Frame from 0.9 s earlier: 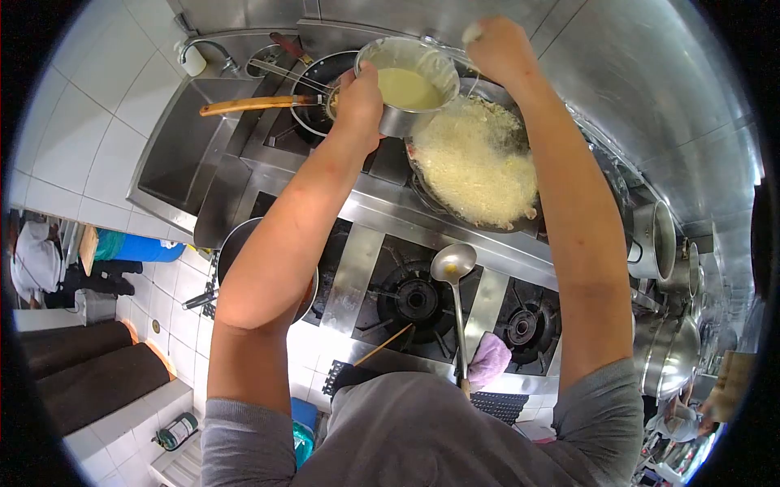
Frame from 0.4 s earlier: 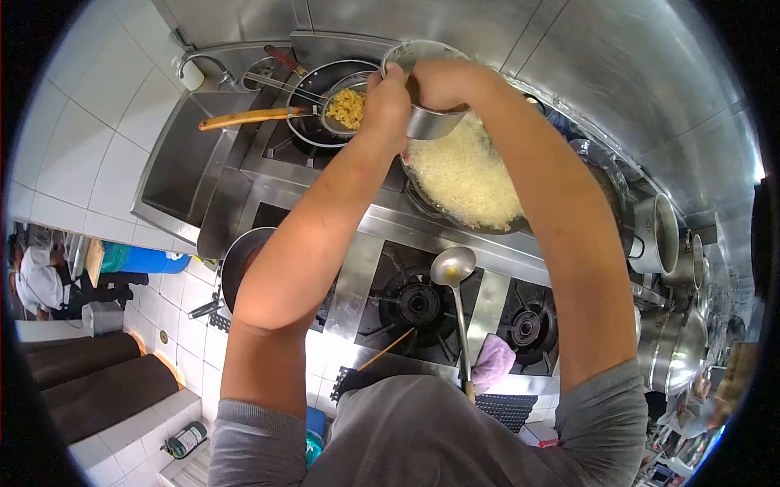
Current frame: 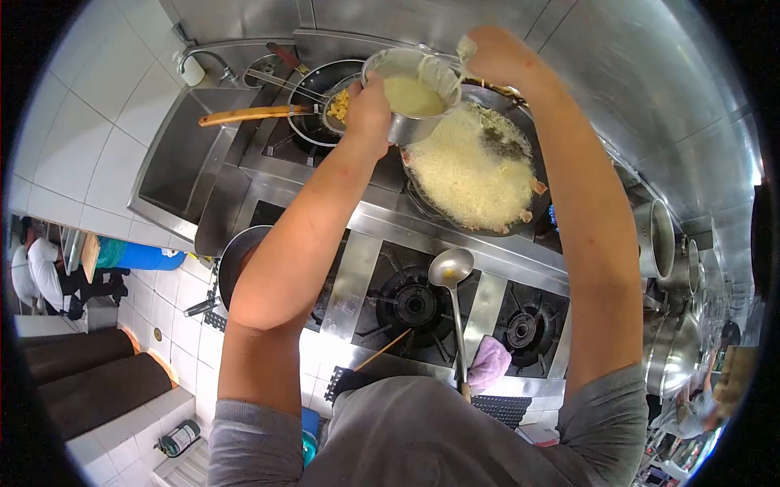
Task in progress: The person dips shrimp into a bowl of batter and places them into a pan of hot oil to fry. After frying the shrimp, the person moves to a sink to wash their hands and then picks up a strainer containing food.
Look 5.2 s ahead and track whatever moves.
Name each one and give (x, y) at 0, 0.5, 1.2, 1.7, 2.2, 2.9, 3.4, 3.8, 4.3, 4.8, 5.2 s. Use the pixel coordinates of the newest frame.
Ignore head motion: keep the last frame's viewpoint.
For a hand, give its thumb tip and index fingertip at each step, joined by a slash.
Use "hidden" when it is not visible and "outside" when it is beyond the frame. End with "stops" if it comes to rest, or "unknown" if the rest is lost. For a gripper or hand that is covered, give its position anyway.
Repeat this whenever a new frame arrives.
metal bowl of batter: (412, 93) (388, 93) (432, 94) (409, 103) (384, 110) (415, 119) (517, 228) (521, 412) outside hidden hidden
left hand: (375, 72)/(375, 78) (348, 76)/(348, 82) (395, 70)/(393, 76) (375, 79)/(371, 84) (341, 92)/(344, 93) (376, 97)/(374, 96) (502, 203)/(497, 203) (527, 387)/(525, 379) outside/(435, 486) (355, 485)/(358, 484) outside/(346, 480)
right hand: (470, 62)/(464, 48) (462, 83)/(463, 79) (420, 108)/(424, 107) (483, 87)/(472, 75) (465, 119)/(463, 115) (505, 90)/(501, 87) (550, 219)/(542, 215) (528, 419)/(535, 408) outside (344, 478)/(339, 477) outside

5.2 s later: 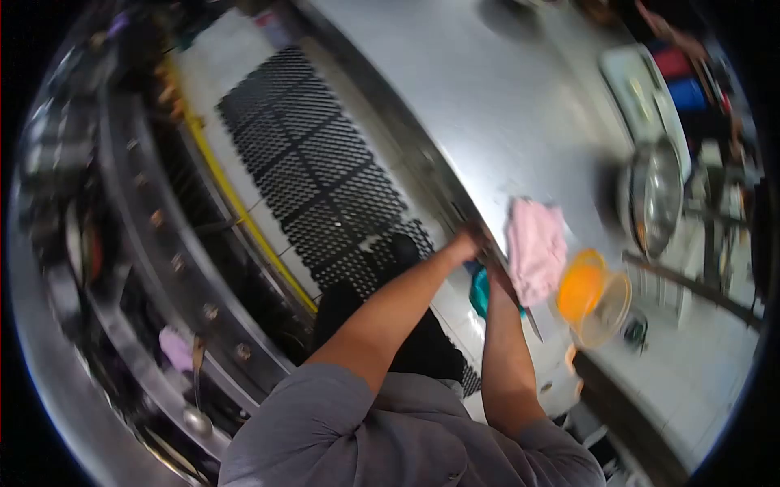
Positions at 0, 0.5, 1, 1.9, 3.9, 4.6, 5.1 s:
left hand: (492, 229)/(488, 228) (255, 406)/(281, 377) outside outside outside outside outside
right hand: (521, 238)/(511, 222) (284, 329)/(298, 336) outside outside outside outside outside

